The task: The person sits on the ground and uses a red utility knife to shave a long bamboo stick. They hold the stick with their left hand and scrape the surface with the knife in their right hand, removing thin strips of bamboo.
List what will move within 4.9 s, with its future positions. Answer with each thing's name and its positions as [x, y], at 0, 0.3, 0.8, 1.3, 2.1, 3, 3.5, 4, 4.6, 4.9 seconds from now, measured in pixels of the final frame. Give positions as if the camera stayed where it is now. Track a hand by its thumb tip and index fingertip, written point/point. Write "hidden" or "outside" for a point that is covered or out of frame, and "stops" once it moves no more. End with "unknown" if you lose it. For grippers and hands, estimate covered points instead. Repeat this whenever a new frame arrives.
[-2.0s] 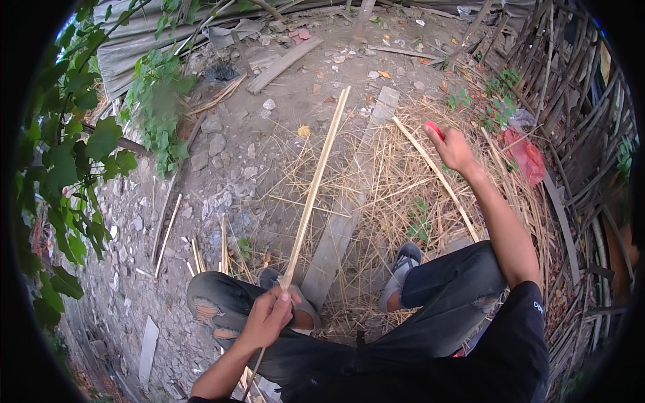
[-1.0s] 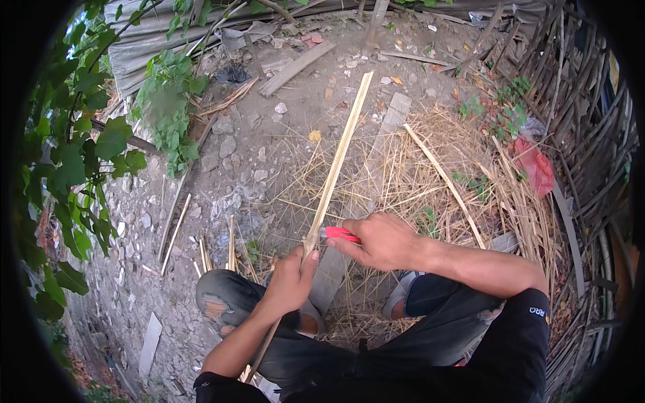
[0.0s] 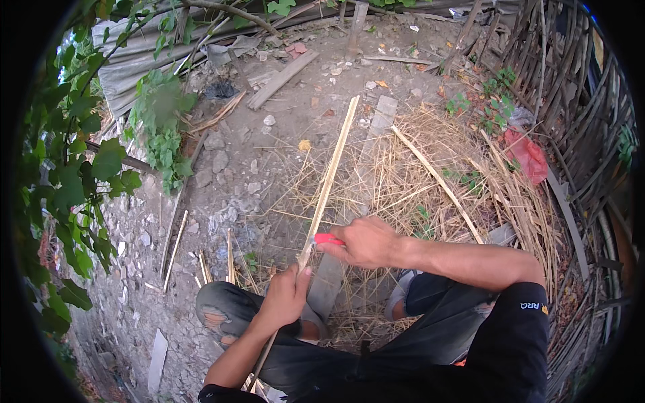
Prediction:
long bamboo stick: [312, 232] [312, 242] [305, 259] [321, 220] [327, 257] [322, 226] [296, 248] [308, 218] [323, 222] [317, 219]
red utility knife: [331, 240] [352, 182] [425, 140] [332, 233] [411, 132] [337, 237] [424, 136] [359, 200] [334, 234] [331, 228]
left hand: [308, 270]/[300, 281] [307, 287]/[298, 294] [293, 296]/[305, 315] [312, 252]/[314, 269] [303, 297]/[299, 312] [311, 264]/[308, 283] [276, 293]/[290, 311] [311, 248]/[315, 250] [319, 257]/[320, 248] [313, 259]/[311, 248]
right hand: [323, 248]/[341, 238] [351, 177]/[372, 190] [417, 138]/[432, 160] [327, 237]/[349, 240] [407, 129]/[419, 157] [329, 240]/[350, 242] [419, 134]/[429, 157] [350, 206]/[363, 210] [328, 243]/[344, 241] [324, 236]/[341, 230]

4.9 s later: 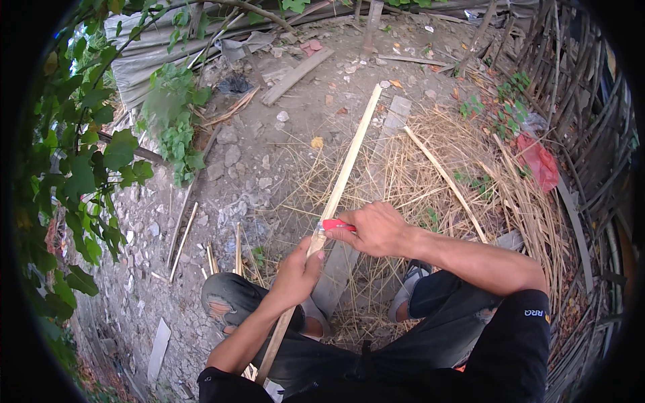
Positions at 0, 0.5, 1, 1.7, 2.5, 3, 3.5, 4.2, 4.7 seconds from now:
long bamboo stick: [326, 217] [326, 261] [322, 273] [286, 259] [336, 218] [316, 225] [332, 226] [335, 231] [339, 246]
red utility knife: [340, 226] [377, 165] [387, 159] [435, 108] [371, 185] [399, 153] [391, 172] [376, 184] [400, 156]
left hand: [320, 256]/[318, 244] [317, 299]/[321, 290] [298, 332]/[305, 324] [282, 320]/[293, 313] [326, 256]/[335, 257] [314, 256]/[320, 253] [321, 265]/[336, 265] [326, 269]/[339, 269] [323, 288]/[326, 284]
right hand: [332, 234]/[349, 228] [366, 169]/[386, 177] [377, 164]/[393, 163] [427, 111]/[438, 131] [354, 197]/[368, 200] [384, 170]/[384, 179] [384, 177]/[394, 181] [370, 187]/[386, 186] [397, 156]/[415, 168]

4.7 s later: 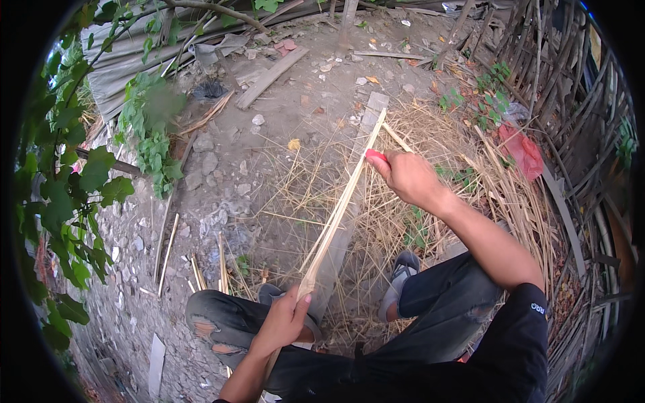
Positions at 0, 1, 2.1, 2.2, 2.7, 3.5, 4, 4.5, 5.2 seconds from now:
long bamboo stick: [321, 254] [307, 280] [309, 255] [318, 256] [324, 265] [338, 296] [314, 272] [310, 272] [295, 292]
red utility knife: [378, 157] [366, 157] [422, 130] [404, 132] [391, 136] [493, 101] [376, 149] [362, 160] [333, 206]
thin bamboo strip: [324, 234] [391, 240] [388, 40] [412, 46] [415, 61] [534, 108] hidden hidden hidden
left hand: [308, 298]/[310, 293] [290, 348]/[299, 347] [289, 327]/[296, 325] [292, 326]/[300, 325] [300, 328]/[304, 326] [306, 360]/[312, 356] [301, 333]/[304, 325] [304, 281]/[289, 242] [310, 221]/[321, 206]
right hand: [374, 157]/[394, 167] [360, 145]/[378, 185] [404, 143]/[418, 131] [389, 145]/[400, 125] [383, 144]/[392, 143] [457, 99]/[457, 109] [354, 157]/[358, 160] [333, 182]/[338, 178] [330, 215]/[346, 213]

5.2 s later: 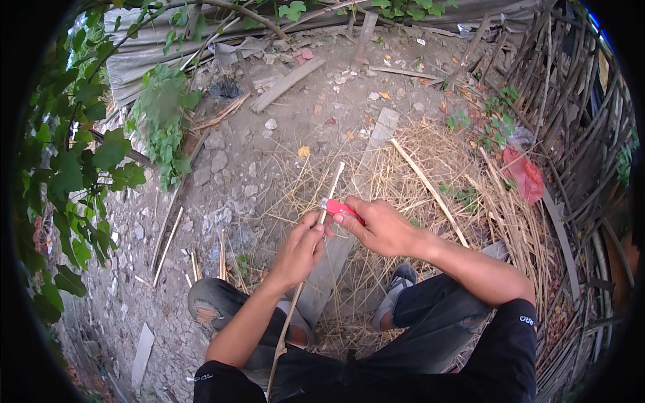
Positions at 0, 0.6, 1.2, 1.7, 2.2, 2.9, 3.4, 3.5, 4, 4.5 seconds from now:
long bamboo stick: [298, 290] [294, 289] [294, 284] [294, 284] [293, 289] [280, 328] [292, 287] stops
red utility knife: [343, 211] [339, 212] [334, 207] [334, 194] [332, 197] [323, 190] [335, 195] [337, 196] [338, 179] [333, 210]
left hand: [320, 222]/[330, 210] [341, 218]/[329, 212] [340, 206]/[335, 207] [340, 200]/[330, 218] [339, 203]/[323, 217] [330, 196]/[313, 220] [332, 197]/[320, 226] [333, 198]/[322, 226] [322, 199]/[316, 228] [320, 213]/[318, 222]
right hand: [339, 218]/[353, 218] [346, 224]/[354, 218] [347, 216]/[351, 212] [350, 200]/[356, 196] [349, 200]/[356, 196] [336, 201]/[344, 196] [336, 206]/[341, 202] [337, 207]/[342, 206] [337, 190]/[347, 189] [328, 217]/[353, 224]

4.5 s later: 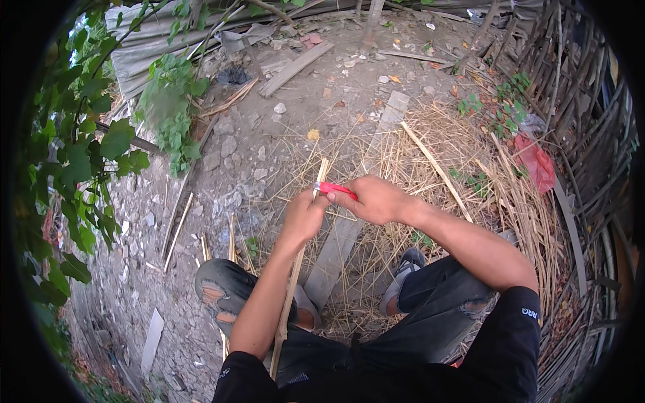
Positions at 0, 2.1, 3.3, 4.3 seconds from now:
long bamboo stick: [296, 270] [279, 298] [284, 302] [346, 239]
red utility knife: [338, 190] [328, 198] [332, 199] [413, 110]
left hand: [325, 193]/[324, 203] [309, 209]/[308, 211] [315, 214]/[313, 214] [337, 264]/[353, 250]
right hand: [333, 197]/[358, 205] [327, 202]/[355, 207] [328, 204]/[354, 209] [392, 115]/[398, 133]

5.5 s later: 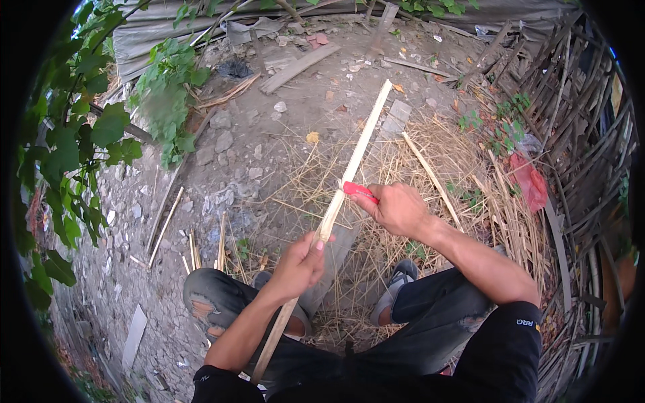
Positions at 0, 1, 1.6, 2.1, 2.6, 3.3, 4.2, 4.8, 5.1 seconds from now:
long bamboo stick: [330, 220] [307, 254] [316, 210] [309, 221] [333, 261] [313, 217] [316, 229] [318, 246] [307, 224]
red utility knife: [360, 191] [434, 146] [339, 218] [331, 220] [436, 138] [344, 221] [342, 224] [446, 145] [361, 215]
left hand: [322, 242]/[334, 241] [278, 296]/[294, 288] [309, 226]/[313, 212] [304, 230]/[305, 217] [297, 307]/[304, 288] [306, 233]/[309, 216] [306, 249]/[311, 234] [285, 294]/[301, 281] [293, 248]/[310, 241]
right hand: [356, 197]/[379, 206] [429, 148]/[440, 168] [333, 225]/[355, 232] [328, 228]/[354, 232] [429, 138]/[435, 166] [340, 230]/[358, 235] [341, 228]/[363, 236] [443, 146]/[446, 171] [359, 223]/[378, 231]

